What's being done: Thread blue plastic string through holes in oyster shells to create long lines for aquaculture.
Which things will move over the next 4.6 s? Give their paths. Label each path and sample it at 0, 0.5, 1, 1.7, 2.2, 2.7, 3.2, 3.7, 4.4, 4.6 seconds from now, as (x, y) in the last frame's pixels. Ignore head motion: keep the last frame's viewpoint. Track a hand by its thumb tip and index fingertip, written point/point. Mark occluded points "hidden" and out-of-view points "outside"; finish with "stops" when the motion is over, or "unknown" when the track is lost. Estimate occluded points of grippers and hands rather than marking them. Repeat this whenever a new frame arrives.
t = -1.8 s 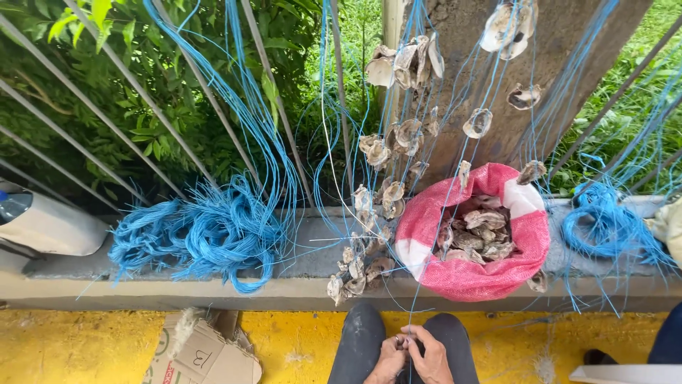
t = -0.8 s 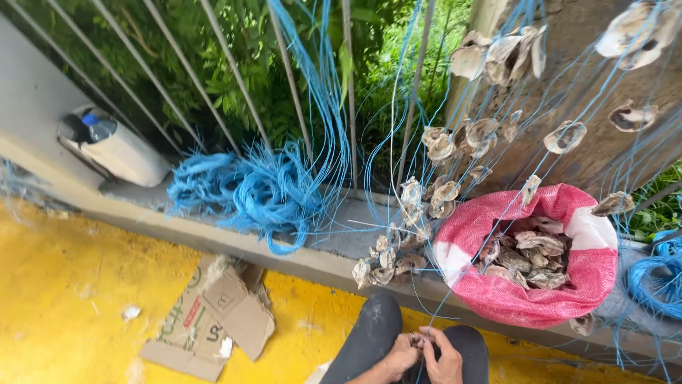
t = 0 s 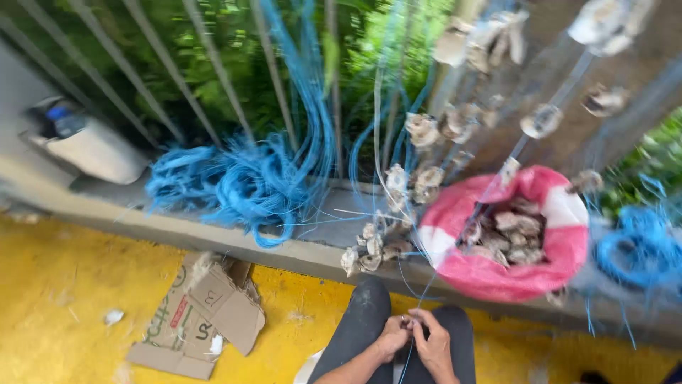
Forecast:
blue plastic string: (424, 293) (429, 293) (431, 294) (433, 292) (430, 293) (429, 293) (429, 294) (430, 291) (474, 283) (482, 287)
left hand: (419, 329)/(425, 327) (417, 327)/(422, 327) (419, 325)/(421, 323) (420, 328)/(424, 328) (419, 329)/(424, 324) (420, 329)/(425, 326) (418, 321)/(424, 320) (418, 314)/(421, 307) (458, 307)/(473, 304) (461, 313)/(477, 313)
right hand: (421, 322)/(419, 310) (420, 322)/(418, 310) (417, 321)/(416, 308) (420, 323)/(419, 311) (420, 321)/(418, 309) (421, 321)/(419, 309) (421, 320)/(419, 311) (418, 320)/(420, 314) (467, 316)/(461, 302) (516, 257)/(513, 236)

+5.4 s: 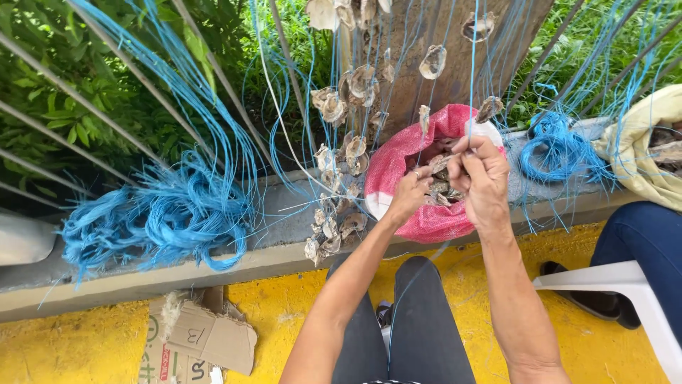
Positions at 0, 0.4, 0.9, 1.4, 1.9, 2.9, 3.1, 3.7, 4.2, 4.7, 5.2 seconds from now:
blue plastic string: (470, 144) (447, 184) (444, 191) (435, 196) (434, 197) (443, 197) (457, 198) (453, 203) (446, 205) (455, 212) (411, 251)
grey-brown oyster shell: hidden hidden (437, 163) (453, 142) (453, 142) (453, 142) (453, 142) (453, 142) (453, 142) hidden hidden
left hand: (426, 183)/(433, 172) (450, 190)/(451, 179) (425, 167)/(423, 164) (433, 183)/(440, 169) (417, 192)/(415, 186) (421, 186)/(418, 180) (426, 161)/(421, 157) (431, 191)/(430, 184) (427, 223)/(423, 216) (421, 165)/(427, 173) (415, 163)/(419, 159)
right hand: (462, 154)/(458, 152) (444, 204)/(436, 200) (439, 210)/(432, 206) (434, 213)/(426, 210) (432, 215)/(423, 212) (441, 214)/(433, 210) (451, 215)/(443, 210) (452, 219)/(444, 214) (445, 222)/(437, 218) (455, 231)/(447, 222) (414, 295)/(407, 296)

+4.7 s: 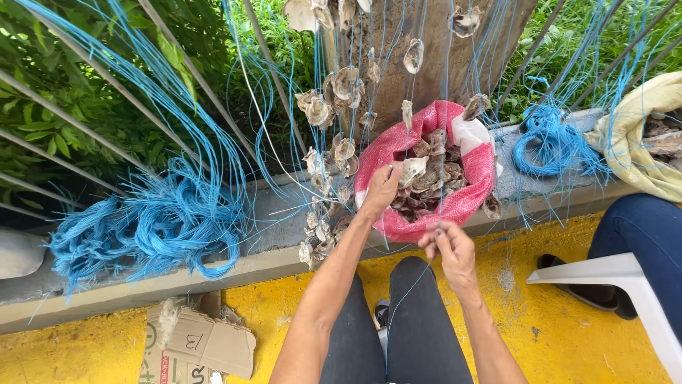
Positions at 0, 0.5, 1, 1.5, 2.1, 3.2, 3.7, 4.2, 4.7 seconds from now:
blue plastic string: (440, 213) (399, 253) (419, 253) (418, 248) (429, 245) (455, 229) (448, 232) (455, 231) (470, 220)
pale ridged oyster shell: (412, 171) (407, 159) (428, 177) stops
left hand: (405, 168)/(412, 174) (398, 166)/(402, 161) (411, 219)/(411, 215) (416, 222)/(414, 227) (415, 229)/(414, 231) (419, 196)/(422, 183) (414, 222)/(412, 220) (416, 224)/(414, 227) (394, 178)/(395, 168)
right hand: (440, 232)/(432, 224) (403, 297)/(396, 299) (417, 287)/(410, 286) (415, 283)/(408, 281) (421, 273)/(413, 270) (441, 256)/(433, 252) (435, 260)/(427, 256) (441, 259)/(432, 254) (454, 234)/(451, 224)

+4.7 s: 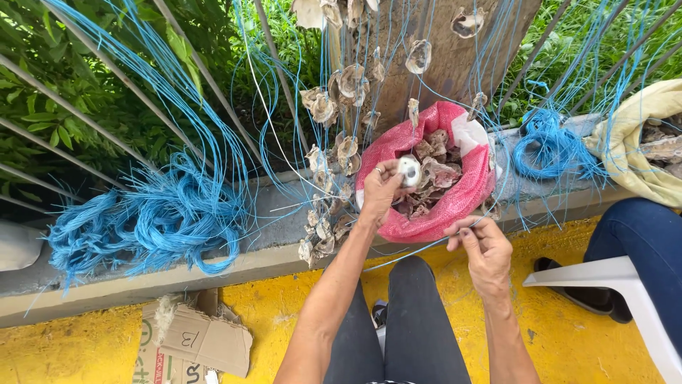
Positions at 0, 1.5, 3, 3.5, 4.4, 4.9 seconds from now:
blue plastic string: (480, 217) (467, 225) (572, 64) (466, 73) (422, 158) (417, 90)
white oyster shell with dark spot: (408, 171) (386, 242) (401, 233) (390, 174) (395, 220) (407, 154)
left hand: (403, 173)/(404, 164) (388, 234)/(391, 224) (397, 220)/(405, 212) (387, 158)/(404, 149) (393, 205)/(400, 202) (407, 138)/(417, 138)
right hand: (462, 230)/(460, 220) (426, 228)/(417, 223) (406, 230)/(398, 212) (402, 234)/(397, 232) (393, 238)/(384, 237) (393, 235)/(394, 235)

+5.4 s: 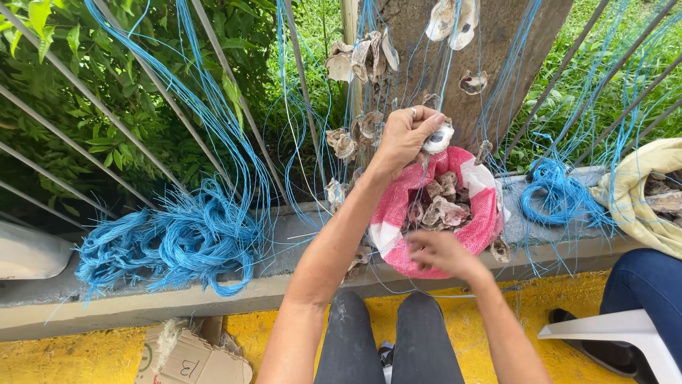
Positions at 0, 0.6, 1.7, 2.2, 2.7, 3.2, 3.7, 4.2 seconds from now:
blue plastic string: (424, 176) (433, 161) (436, 147) (433, 145) (433, 147) (434, 144) (431, 143) (517, 7)
white oyster shell with dark spot: (437, 135) (437, 137) (448, 111) (448, 76) (460, 38) (463, 25) stops
left hand: (440, 116)/(443, 121) (439, 118)/(442, 122) (450, 89)/(450, 100) (447, 55)/(449, 70) (458, 16)/(457, 33) (461, 1)/(459, 17) outside/(463, 11) outside/(462, 7)
right hand: (412, 252)/(406, 241) (435, 155)/(429, 153) (440, 152)/(436, 145) (436, 157)/(431, 152) (436, 156)/(430, 152) (435, 155)/(431, 151) (435, 104)/(422, 97) (503, 10)/(492, 5)

